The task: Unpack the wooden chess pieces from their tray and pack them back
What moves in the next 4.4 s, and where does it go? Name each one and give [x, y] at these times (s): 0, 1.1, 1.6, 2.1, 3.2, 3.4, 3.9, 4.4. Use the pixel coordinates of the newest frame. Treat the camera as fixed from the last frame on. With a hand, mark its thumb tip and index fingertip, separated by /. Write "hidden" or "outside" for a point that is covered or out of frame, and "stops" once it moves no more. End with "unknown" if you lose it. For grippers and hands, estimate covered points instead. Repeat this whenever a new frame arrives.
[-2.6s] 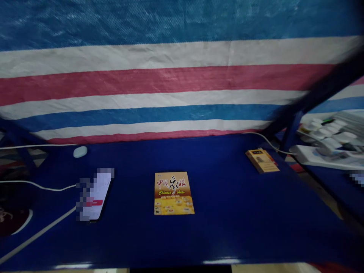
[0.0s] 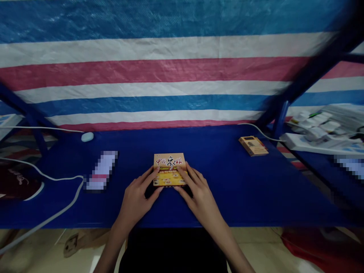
yellow Chinese chess box lid: [169, 169] [202, 169] stops
round wooden piece, red character: hidden [158, 180] [158, 180] [158, 180] [156, 179] [156, 180] [159, 191] [163, 196]
round wooden piece, black character: hidden [182, 180] [182, 180] [182, 180] [180, 179] [180, 179] [181, 189] [176, 194]
left hand: [159, 187]/[159, 169] [160, 186]/[156, 165] [159, 184]/[155, 165] [159, 184]/[156, 165] [156, 182]/[155, 176] [157, 182]/[155, 177] [157, 195]/[158, 186] [152, 200]/[156, 192]
right hand: [179, 187]/[179, 167] [207, 188]/[210, 167] [191, 183]/[193, 163] [190, 183]/[196, 162] [182, 181]/[182, 177] [182, 182]/[182, 177] [183, 193]/[182, 185] [181, 202]/[177, 194]

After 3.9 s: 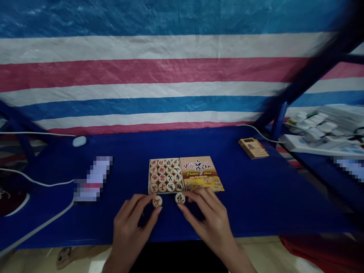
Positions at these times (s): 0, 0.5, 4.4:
round wooden piece, black character: [180, 199] [175, 203] [175, 205]
left hand: [155, 206]/[156, 195] [150, 211]/[154, 203] [129, 248]/[136, 255]
right hand: [183, 203]/[182, 194] [181, 212]/[177, 204] [210, 253]/[209, 255]

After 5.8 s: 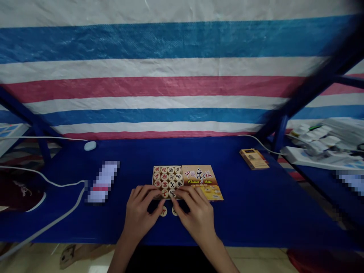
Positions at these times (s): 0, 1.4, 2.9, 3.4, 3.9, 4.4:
round wooden piece, red character: [165, 193] [151, 210] [157, 205] stops
round wooden piece, black character: [173, 193] [186, 210] [181, 205] stops
round wooden piece, red character: [157, 184] [157, 184] [157, 184] [157, 184] [156, 185] [144, 206]
round wooden piece, black character: [180, 184] [180, 184] [180, 184] [180, 185] [179, 185] [193, 208]
left hand: [161, 198]/[162, 195] [154, 218]/[153, 208] [145, 203]/[147, 208] [156, 189]/[158, 185] [159, 188]/[160, 183] [142, 211]/[144, 208]
right hand: [176, 197]/[174, 193] [184, 217]/[186, 209] [185, 217]/[183, 218] [182, 190]/[179, 187] [180, 190]/[176, 186] [197, 217]/[194, 213]

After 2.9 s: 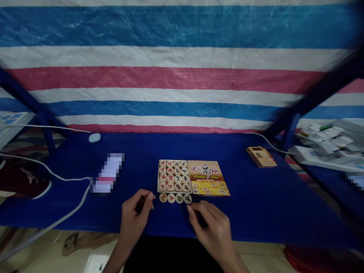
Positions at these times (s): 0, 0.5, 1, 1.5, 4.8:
round wooden piece, red character: [163, 178] [163, 178] [161, 178] [149, 199] [154, 198]
round wooden piece, black character: [185, 179] [186, 179] [184, 180] [199, 203] [196, 200]
left hand: [152, 195]/[154, 200] [163, 182]/[165, 178] [165, 181]/[167, 177] [149, 203]/[151, 200] unknown
right hand: [192, 211]/[191, 211] [190, 184]/[187, 181] [187, 184]/[184, 180] [204, 212]/[201, 207] unknown

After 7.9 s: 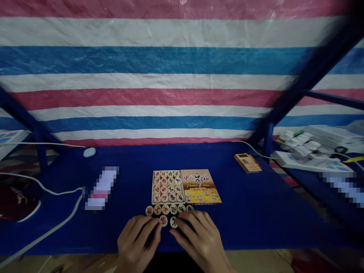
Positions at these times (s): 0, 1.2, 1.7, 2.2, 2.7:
left hand: [156, 225]/[161, 223] [148, 220]/[155, 223] [154, 189]/[158, 181] [156, 188]/[160, 183] [156, 186]/[159, 183]
right hand: [176, 229]/[174, 222] [192, 217]/[187, 220] [183, 189]/[178, 182] [180, 187]/[177, 184] [180, 186]/[177, 183]

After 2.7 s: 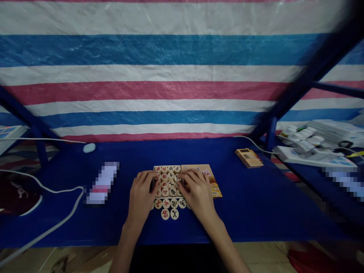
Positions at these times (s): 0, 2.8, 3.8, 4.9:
round wooden piece, red character: [157, 177] [157, 214] stops
round wooden piece, black character: [178, 177] [183, 214] stops
round wooden piece, red character: [164, 177] [164, 177] [164, 177] [149, 215]
round wooden piece, black character: [171, 176] [171, 176] [171, 176] [191, 214]
left hand: [157, 180]/[160, 178] [147, 215]/[155, 211] [162, 181]/[163, 176] [142, 223]/[147, 215]
right hand: [181, 180]/[178, 177] [196, 251]/[194, 253] [173, 177]/[173, 177] [200, 223]/[194, 214]

